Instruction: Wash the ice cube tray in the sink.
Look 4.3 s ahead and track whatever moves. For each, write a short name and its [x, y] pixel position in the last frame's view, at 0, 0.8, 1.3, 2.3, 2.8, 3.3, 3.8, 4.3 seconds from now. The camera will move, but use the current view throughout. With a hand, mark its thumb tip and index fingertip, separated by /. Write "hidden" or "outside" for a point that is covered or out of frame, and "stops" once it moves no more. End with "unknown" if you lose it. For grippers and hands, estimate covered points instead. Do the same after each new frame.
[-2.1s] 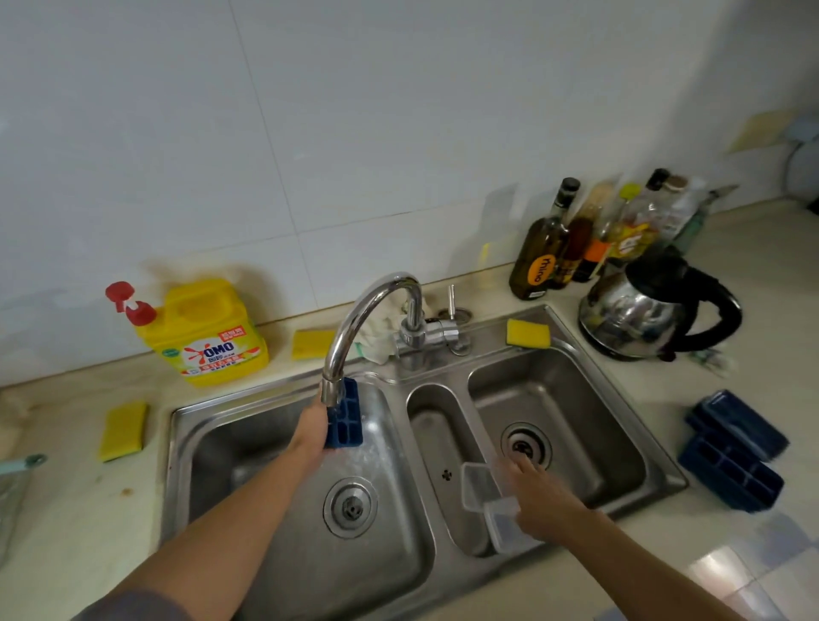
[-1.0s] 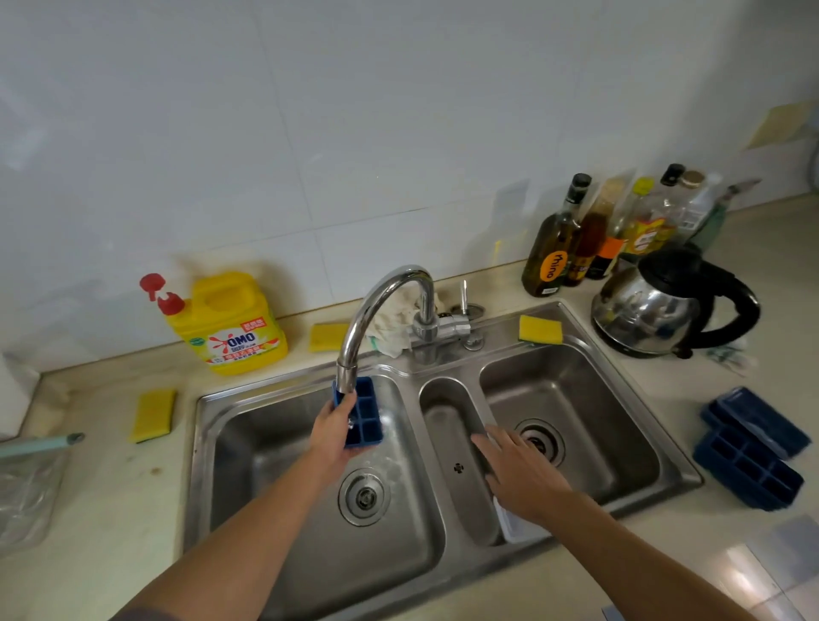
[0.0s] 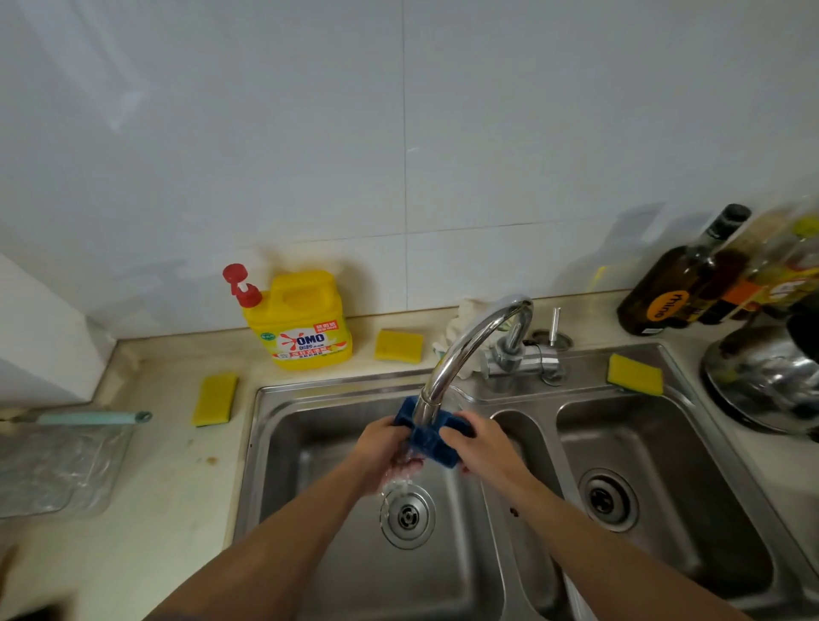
dark blue ice cube tray: [434, 431] [403, 426] [428, 426] [425, 442] [433, 432] [407, 432] [421, 433] [434, 452]
left hand: [412, 437]/[420, 433] [396, 440]/[391, 422] [419, 441]/[423, 403] [420, 444]/[427, 420] [418, 424]/[418, 413] [389, 447]/[395, 416] [397, 444]/[404, 425] [414, 443]/[416, 440]
right hand: [444, 433]/[443, 425] [414, 450]/[421, 439] [439, 443]/[426, 443] [435, 452]/[435, 436] [437, 447]/[431, 438] [430, 440]/[434, 436] [449, 450]/[440, 438] [454, 445]/[448, 443]

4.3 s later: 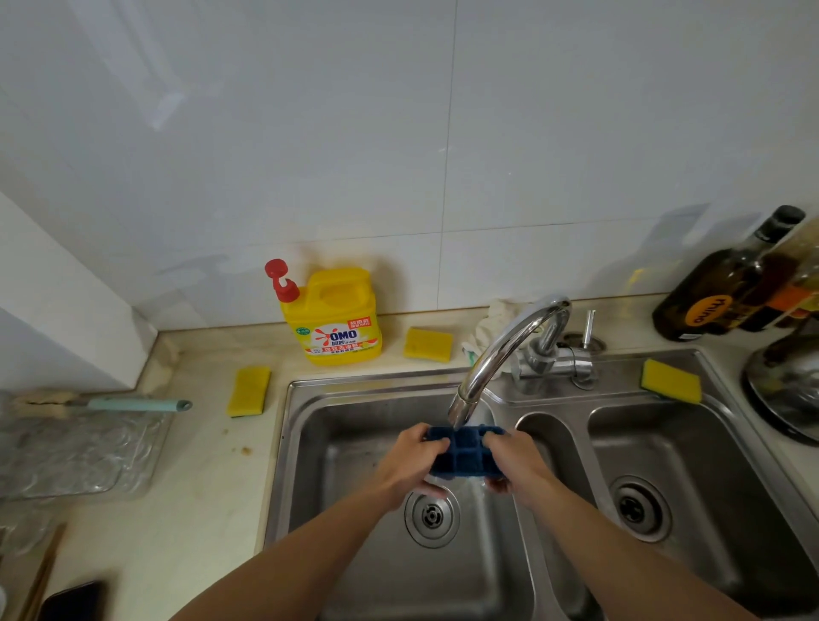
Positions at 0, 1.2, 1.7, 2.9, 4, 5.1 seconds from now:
dark blue ice cube tray: [465, 451] [454, 434] [470, 429] [462, 416] [453, 422] [442, 433]
left hand: [446, 441]/[447, 438] [408, 404]/[445, 422] [419, 405]/[461, 427] [418, 387]/[448, 399] [417, 393]/[433, 399] [410, 399]/[422, 405]
right hand: [485, 445]/[478, 443] [485, 400]/[477, 410] [497, 393]/[490, 401] [504, 401]/[494, 404] [481, 413]/[470, 416] [469, 433]/[456, 436]

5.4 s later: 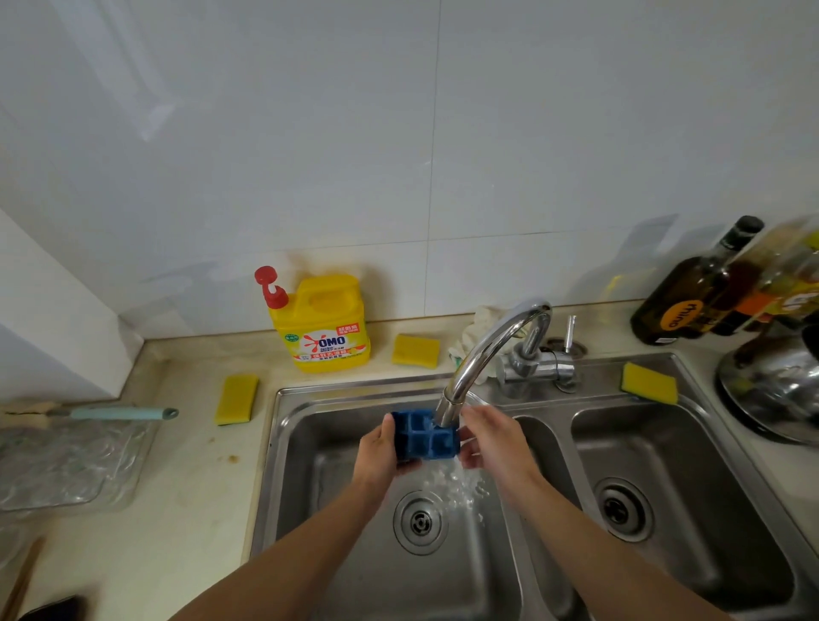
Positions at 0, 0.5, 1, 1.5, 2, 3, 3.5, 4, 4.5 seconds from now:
dark blue ice cube tray: [425, 435] [463, 448] [461, 451] [584, 394] [652, 439] [701, 503] [712, 492] [785, 553] [813, 578]
left hand: [391, 415]/[414, 423] [437, 421]/[446, 431] [408, 460]/[415, 474] [496, 470]/[498, 485] [540, 468]/[539, 486] [701, 514]/[698, 510] [759, 491]/[761, 479] outside outside
right hand: [465, 411]/[455, 420] [498, 420]/[472, 452] [473, 451]/[478, 455] [608, 439]/[628, 401] [700, 486]/[720, 454] outside/[818, 519] outside outside outside

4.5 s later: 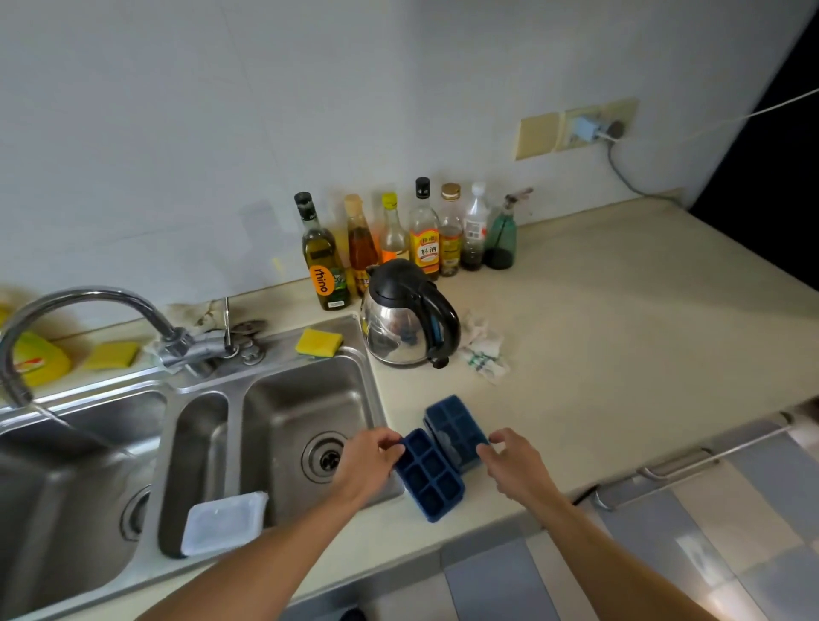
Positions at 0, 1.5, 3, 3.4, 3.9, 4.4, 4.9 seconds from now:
dark blue ice cube tray: [426, 472] [481, 472] stops
dark blue ice cube tray: [457, 433] [156, 440] [99, 440] [107, 434] [63, 425] [109, 425] [121, 420]
translucent plastic tray lid: [458, 428] [119, 436] [13, 430] [12, 423] [56, 392] [43, 424] [107, 512]
left hand: [401, 445]/[405, 447] [93, 430]/[136, 428] [64, 405]/[75, 422] [73, 402]/[83, 419] [24, 393]/[42, 411] [69, 399]/[82, 411] [86, 408]/[93, 404]
right hand: [479, 443]/[487, 440] [119, 453]/[136, 454] [27, 433]/[55, 423] [41, 430]/[74, 418] [119, 408]/[124, 416] [112, 459]/[136, 433] [211, 539]/[218, 486]

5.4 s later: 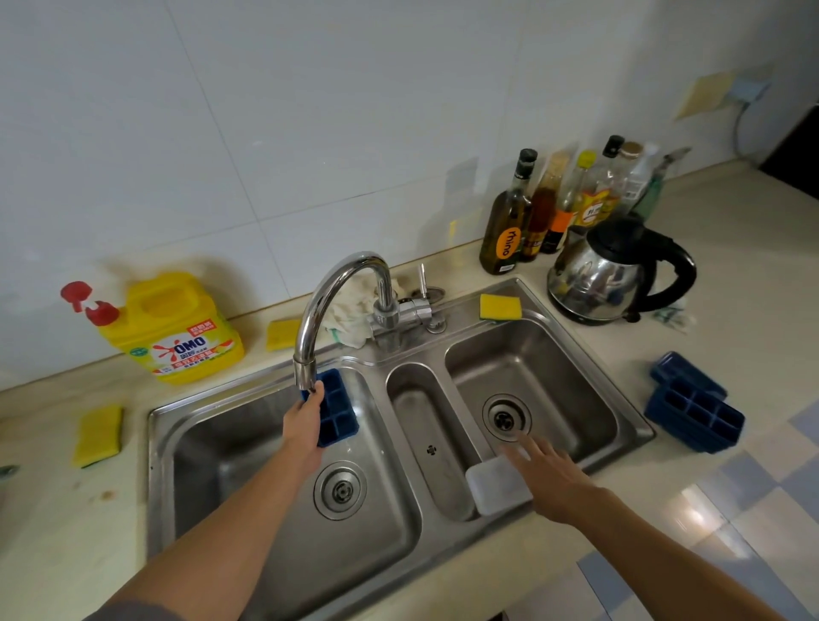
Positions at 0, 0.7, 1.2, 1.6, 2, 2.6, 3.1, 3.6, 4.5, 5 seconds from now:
dark blue ice cube tray: [333, 408] [312, 407] [324, 398] [327, 395] [304, 397] [301, 402] [305, 394] [303, 397] [315, 398] [311, 400]
left hand: [324, 385]/[326, 393] [302, 399]/[320, 397] [309, 415]/[317, 402] [306, 409]/[311, 401] [296, 405]/[288, 397] [290, 404]/[284, 383] [295, 404]/[307, 394] [288, 399]/[300, 393] [300, 417]/[313, 401] [283, 404]/[293, 389]
right hand: [538, 495]/[502, 436] [328, 414]/[337, 396] [333, 383]/[333, 378] [347, 399]/[334, 394] [324, 405]/[313, 405] [322, 415]/[310, 407] [326, 409]/[316, 402] [318, 415]/[307, 401] [320, 402]/[304, 385] [339, 400]/[332, 401]

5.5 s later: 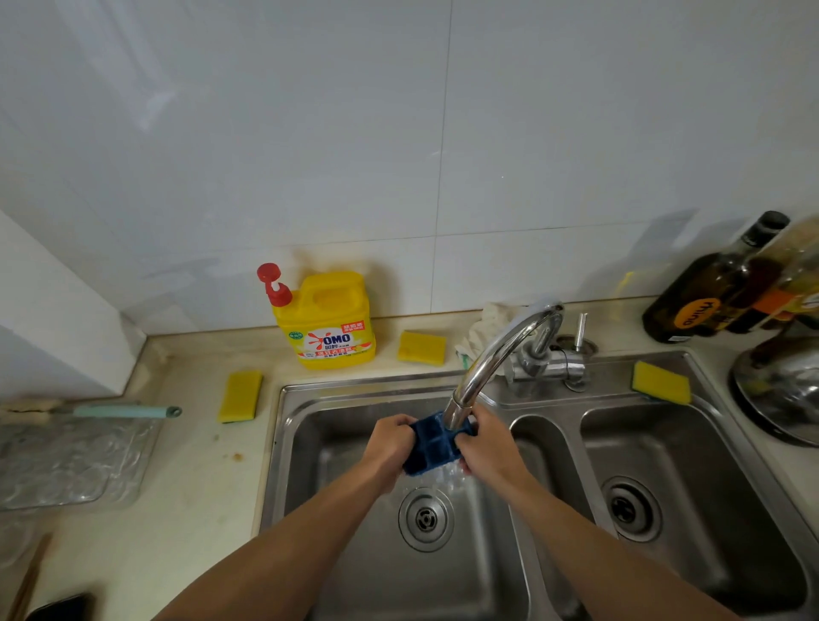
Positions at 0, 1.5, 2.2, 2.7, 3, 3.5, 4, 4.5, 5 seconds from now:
dark blue ice cube tray: [435, 443] [441, 446] [451, 443] [434, 438] [444, 449] [455, 438] [449, 438] stops
left hand: [407, 442]/[427, 435] [419, 438]/[431, 413] [436, 425]/[438, 407] [431, 449]/[441, 424] [437, 440]/[443, 427] [435, 432]/[438, 420] [418, 437]/[440, 415] [427, 427]/[439, 426] [407, 409]/[431, 430]
right hand: [461, 437]/[450, 419] [467, 456]/[459, 455] [461, 431]/[455, 443] [442, 439]/[441, 427] [451, 455]/[452, 438] [456, 437]/[463, 417] [472, 440]/[466, 428] [471, 447]/[465, 428] [472, 422]/[461, 428]

